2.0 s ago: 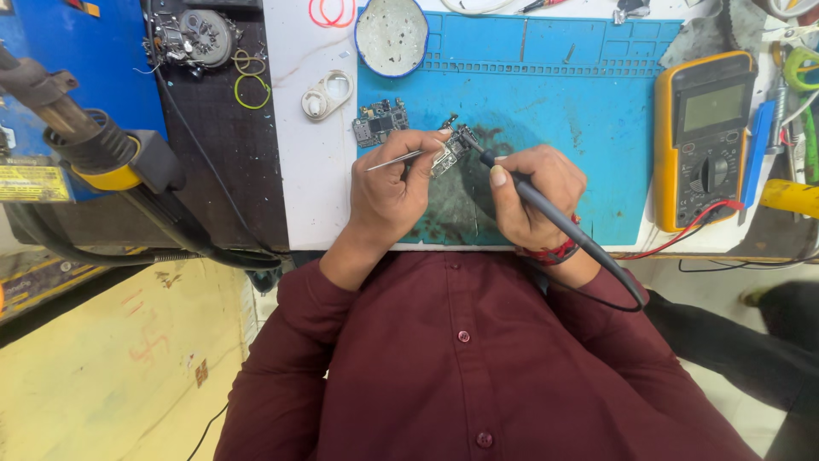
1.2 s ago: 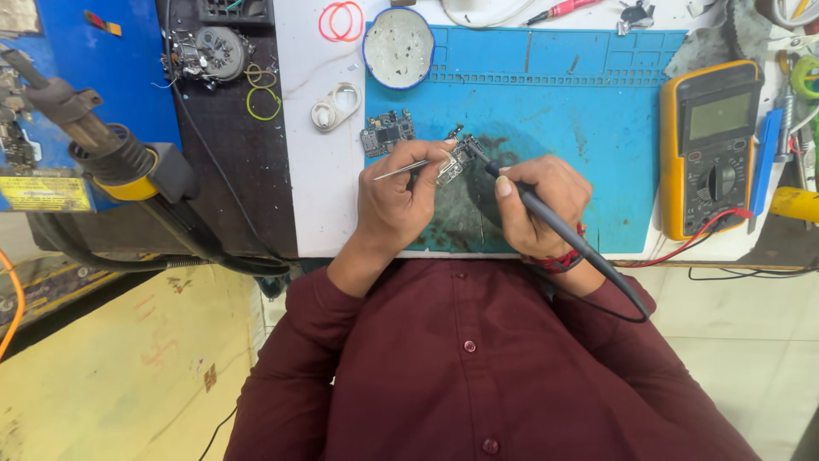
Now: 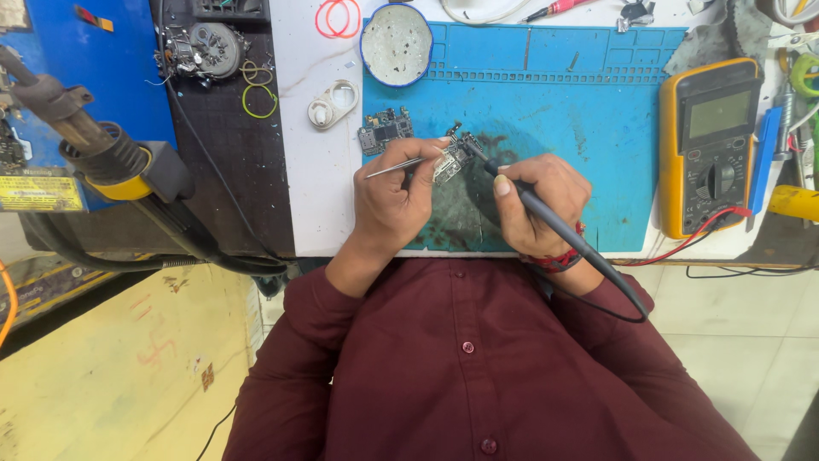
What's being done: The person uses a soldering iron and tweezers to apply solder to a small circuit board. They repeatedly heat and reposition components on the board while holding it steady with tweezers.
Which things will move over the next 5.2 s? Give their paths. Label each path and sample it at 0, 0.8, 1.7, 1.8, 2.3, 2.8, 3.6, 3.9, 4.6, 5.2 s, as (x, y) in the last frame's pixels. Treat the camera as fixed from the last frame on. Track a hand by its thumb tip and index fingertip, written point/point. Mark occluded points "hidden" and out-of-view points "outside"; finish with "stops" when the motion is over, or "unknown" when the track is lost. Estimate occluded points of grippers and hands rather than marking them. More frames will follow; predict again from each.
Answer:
soldering iron with grey handle: (531, 201) (522, 192) (499, 213) (498, 210) (533, 211) (520, 228) (530, 230) (532, 232) (539, 240) (539, 237)
metal tweezers: (407, 164) (399, 153) (384, 175) (383, 168) (380, 168) (388, 182) (397, 188) (402, 191) (407, 194) (408, 194)
left hand: (442, 168)/(437, 165) (430, 145)/(423, 139) (413, 168)/(408, 164) (408, 167)/(402, 163) (413, 166)/(411, 159) (419, 180)/(419, 172) (429, 186)/(429, 179) (435, 187)/(431, 180) (440, 190)/(436, 182) (443, 188)/(439, 182)
right hand: (506, 189)/(513, 191) (489, 165)/(499, 165) (471, 189)/(477, 191) (466, 187)/(472, 189) (495, 183)/(502, 188) (486, 196)/(492, 202) (498, 202)/(504, 206) (501, 204)/(508, 206) (508, 209)/(514, 212) (509, 208)/(516, 212)

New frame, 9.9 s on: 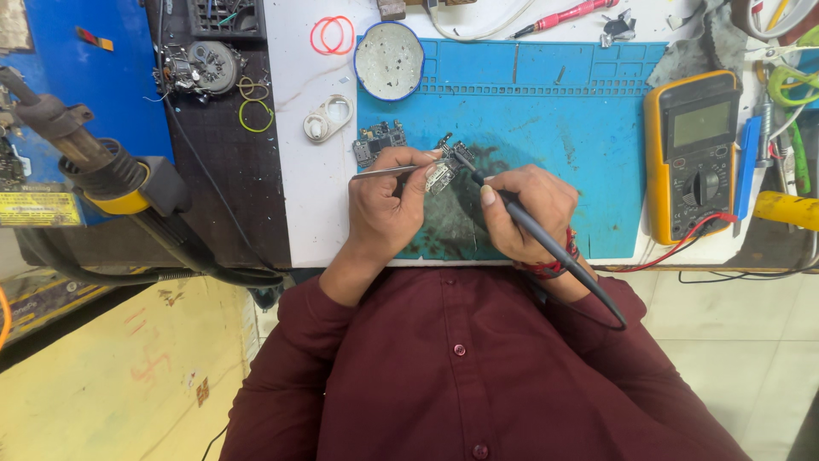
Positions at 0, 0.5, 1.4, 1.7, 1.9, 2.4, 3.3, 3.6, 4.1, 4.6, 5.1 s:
soldering iron with grey handle: (516, 210) (514, 211) (499, 209) (500, 194) (516, 204) (518, 213) stops
metal tweezers: (397, 169) (395, 170) (385, 180) (394, 183) (367, 169) (383, 167) stops
left hand: (429, 164)/(427, 159) (428, 165)/(424, 160) (424, 177)/(418, 169) (430, 185)/(427, 180) (404, 163)/(398, 155) (414, 161)/(407, 157) stops
right hand: (487, 184)/(495, 185) (487, 185)/(492, 185) (474, 179)/(475, 167) (480, 170)/(484, 149) (485, 190)/(494, 164) (488, 187)/(490, 190) stops

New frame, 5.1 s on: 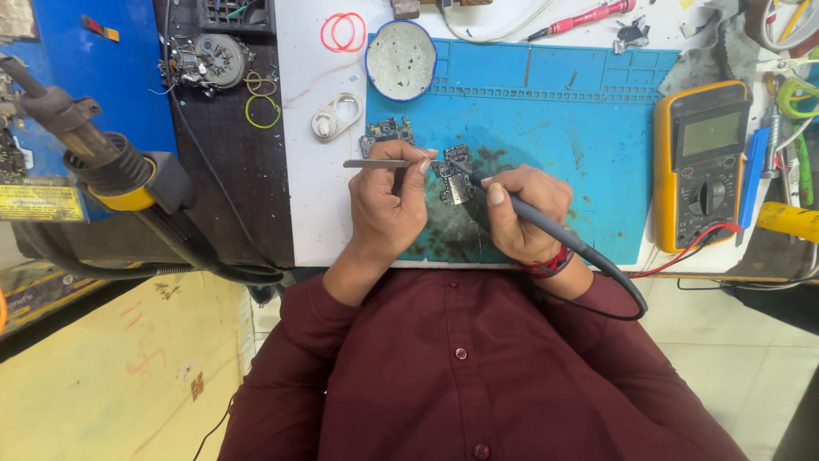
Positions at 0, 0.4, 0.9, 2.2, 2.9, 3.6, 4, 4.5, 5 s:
soldering iron with grey handle: (523, 210) (523, 209) (528, 209) (508, 206) (515, 169) (540, 185) stops
right hand: (495, 182)/(495, 187) (494, 182)/(495, 187) (500, 179)/(500, 186) (479, 172)/(479, 159) (486, 166)/(519, 125) (513, 160)/(511, 165) (508, 162)/(507, 167) stops

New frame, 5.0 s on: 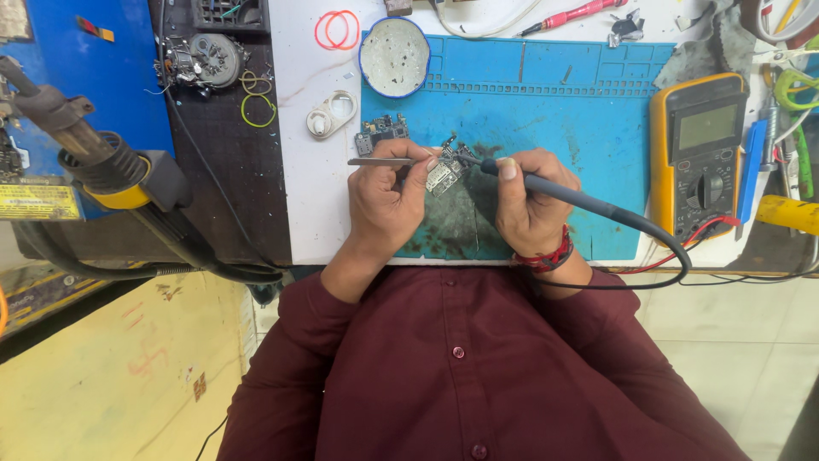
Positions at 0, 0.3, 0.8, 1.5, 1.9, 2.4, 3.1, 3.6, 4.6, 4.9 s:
soldering iron with grey handle: (539, 184) (537, 184) (539, 184) (537, 185) (538, 185) (539, 186) (545, 181) (495, 153) (543, 164) (538, 182)
metal tweezers: (394, 161) (394, 162) (394, 161) (394, 161) (396, 161) (395, 161) (396, 152) (373, 128) (389, 147) (391, 155)
left hand: (428, 158)/(422, 152) (428, 158)/(422, 154) (429, 157)/(423, 153) (429, 158)/(423, 154) (429, 157)/(423, 153) (429, 157)/(423, 153) (430, 150)/(422, 146) (405, 122)/(395, 109) (423, 142)/(415, 138) (425, 148)/(419, 146)
right hand: (507, 158)/(506, 166) (508, 158)/(507, 166) (509, 157)/(508, 167) (507, 158)/(506, 166) (506, 158)/(507, 166) (509, 159)/(509, 167) (516, 155)/(513, 159) (449, 159)/(479, 114) (514, 144)/(511, 142) (510, 157)/(506, 163)

